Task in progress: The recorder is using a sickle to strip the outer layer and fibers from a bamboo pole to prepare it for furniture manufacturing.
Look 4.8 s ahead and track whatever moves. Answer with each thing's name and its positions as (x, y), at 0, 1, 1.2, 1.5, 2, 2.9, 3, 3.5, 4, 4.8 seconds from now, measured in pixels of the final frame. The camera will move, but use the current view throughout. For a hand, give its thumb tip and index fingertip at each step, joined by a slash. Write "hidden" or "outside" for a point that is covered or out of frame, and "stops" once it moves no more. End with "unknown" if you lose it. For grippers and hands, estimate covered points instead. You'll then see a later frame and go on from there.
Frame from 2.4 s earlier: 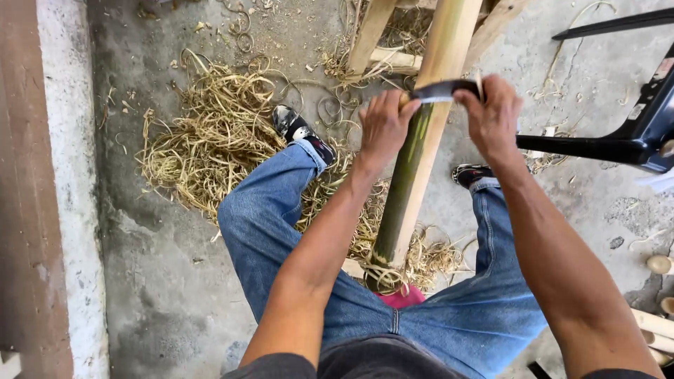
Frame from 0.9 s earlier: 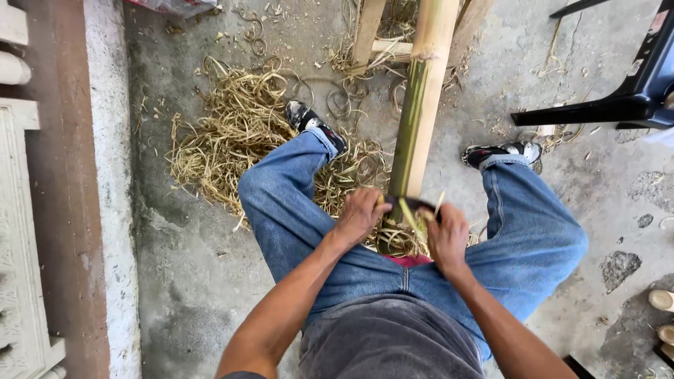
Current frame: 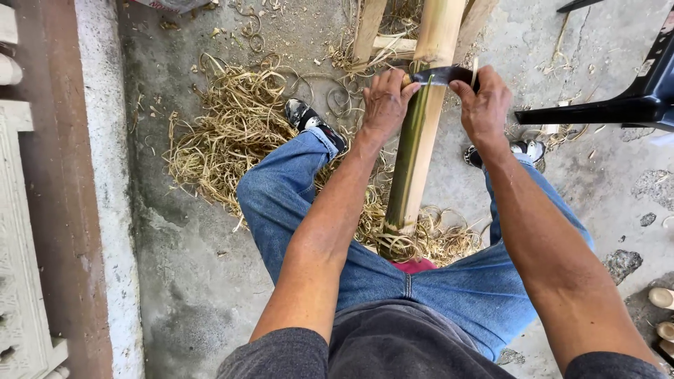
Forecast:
curved sickle: (441, 75) (434, 90) (446, 45) (441, 95) (428, 186) (452, 60) (451, 73) (424, 204) (425, 203) (304, 110)
bamboo pole: (428, 97) (428, 97) (428, 97) (428, 97) (428, 97) (428, 97) (428, 97) (428, 97) (428, 97) (447, 75)
left hand: (418, 84)/(407, 80) (413, 97)/(401, 88) (423, 58)/(407, 54) (417, 102)/(405, 101) (406, 191)/(393, 185) (429, 67)/(415, 59) (428, 80)/(413, 77) (404, 210)/(393, 202) (399, 212)/(384, 214) (294, 166)/(304, 176)
right hand: (450, 81)/(476, 88) (449, 95)/(457, 99) (457, 55)/(476, 60) (452, 100)/(469, 107) (439, 194)/(458, 205) (460, 70)/(473, 65) (460, 82)/(473, 81) (437, 214)/(446, 217) (436, 209)/(444, 214) (397, 173)/(436, 175)

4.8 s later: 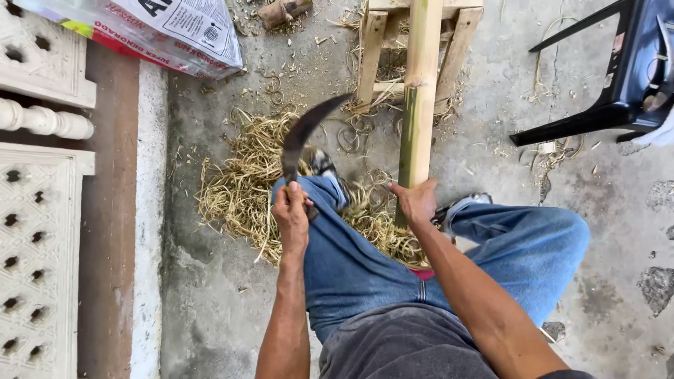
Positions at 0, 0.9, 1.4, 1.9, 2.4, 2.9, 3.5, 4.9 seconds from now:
curved sickle: (297, 137) (298, 132) (326, 119) (347, 101) (350, 105) (347, 122) (355, 103) (337, 116)
bamboo pole: (420, 100) (403, 98) (399, 87) (384, 67) stops
left hand: (293, 183)/(303, 193) (291, 181)/(300, 192) (317, 164)/(323, 168) (345, 119)/(348, 136) (355, 120)/(354, 134) (350, 141)/(349, 154) (360, 120)/(357, 132) (337, 130)/(340, 149)
right hand: (388, 186)/(423, 184) (383, 191)/(412, 187) (383, 171)/(414, 165) (324, 77)/(348, 90) (337, 72)/(352, 87) (333, 91)/(348, 107) (342, 69)/(360, 84) (319, 88)/(341, 102)

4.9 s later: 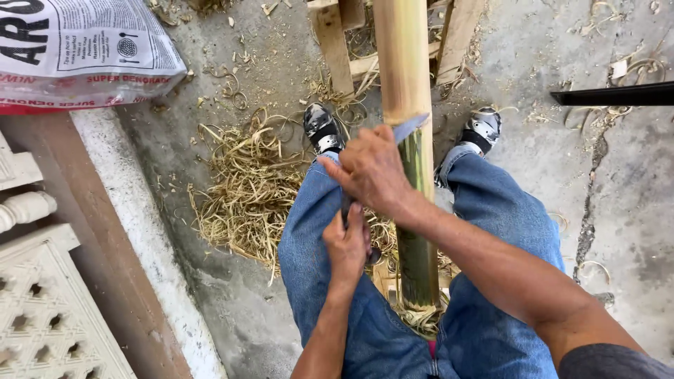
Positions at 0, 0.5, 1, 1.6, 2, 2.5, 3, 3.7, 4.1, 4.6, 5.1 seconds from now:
curved sickle: (353, 189) (359, 167) (353, 205) (356, 191) (362, 167) (352, 202) (365, 183) (367, 170) (349, 207) (420, 93) (432, 96)
left hand: (356, 205)/(363, 222) (368, 179)/(373, 192) (357, 210)/(363, 230) (363, 208)/(370, 224) (367, 180)/(374, 196) (356, 215)/(363, 232) (373, 194)/(377, 207) (375, 184)/(377, 190) (351, 224)/(358, 244) (401, 114)/(376, 117) (410, 116)/(384, 119)
right hand: (321, 167)/(354, 174) (332, 136)/(357, 145) (330, 187)/(357, 191) (333, 169)/(356, 173) (331, 146)/(365, 155) (326, 183)/(355, 189) (334, 157)/(363, 166) (337, 140)/(369, 150) (328, 198)/(354, 192) (443, 79)/(452, 84) (434, 100)/(451, 94)

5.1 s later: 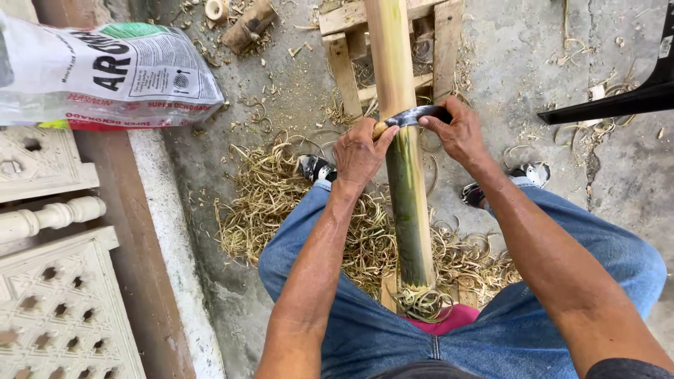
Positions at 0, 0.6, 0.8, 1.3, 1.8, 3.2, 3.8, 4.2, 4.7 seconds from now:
curved sickle: (415, 115) (415, 126) (418, 136) (431, 249) (416, 136) (415, 126) (428, 201) (428, 235) (411, 136)
left hand: (395, 129)/(375, 133) (399, 142)/(377, 146) (400, 155)/(378, 159) (416, 267)/(398, 269) (399, 152)/(381, 161) (397, 141)/(379, 153) (413, 213)/(393, 220) (410, 245)/(389, 251) (392, 149)/(372, 156)
right hand: (419, 119)/(433, 115) (418, 129)/(438, 123) (421, 141)/(442, 137) (443, 248)/(445, 242) (425, 139)/(432, 135) (425, 131)/(429, 127) (441, 200)/(451, 205) (440, 243)/(450, 240) (421, 141)/(442, 140)

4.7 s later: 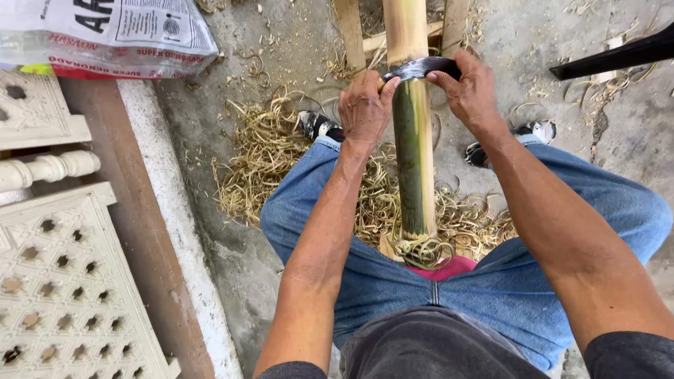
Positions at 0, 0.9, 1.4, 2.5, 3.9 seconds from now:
curved sickle: (419, 67) (417, 90) (423, 110) (414, 39) (413, 86)
left hand: (399, 79)/(377, 89) (396, 100)/(381, 112) (403, 118)/(386, 124) (393, 55)/(381, 66) (391, 98)/(382, 105)
right hand: (429, 75)/(451, 76) (436, 91)/(446, 93) (438, 113)/(453, 112) (432, 43)/(451, 39) (429, 87)/(454, 91)

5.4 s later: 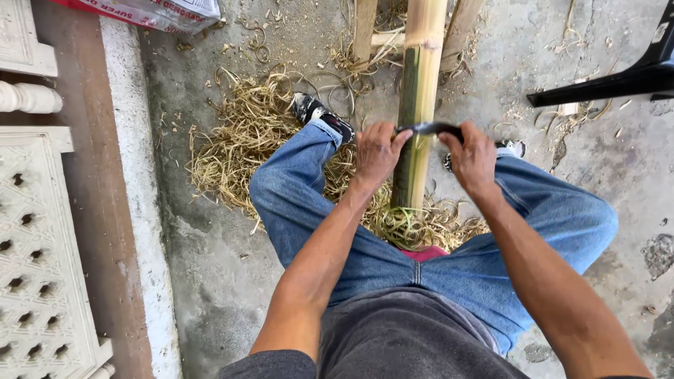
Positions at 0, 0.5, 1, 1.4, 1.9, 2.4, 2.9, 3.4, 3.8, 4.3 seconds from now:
curved sickle: (427, 128) (422, 132) (432, 75) (420, 189) (427, 60) (426, 108) (411, 189) (436, 63) (432, 175) (422, 183)
left hand: (409, 132)/(395, 136) (400, 138)/(382, 144) (413, 84)/(397, 84) (402, 195)/(391, 188) (402, 71)/(390, 79) (403, 117)/(392, 119) (392, 192)/(375, 195) (414, 73)/(399, 78) (411, 182)/(397, 177) (380, 202)/(372, 199)
right hand: (441, 134)/(456, 139) (440, 138)/(444, 140) (449, 83)/(459, 85) (439, 196)/(451, 201) (448, 64)/(453, 68) (445, 115)/(461, 118) (431, 200)/(437, 207) (455, 70)/(468, 72) (450, 183)/(456, 183) (445, 216)/(457, 200)

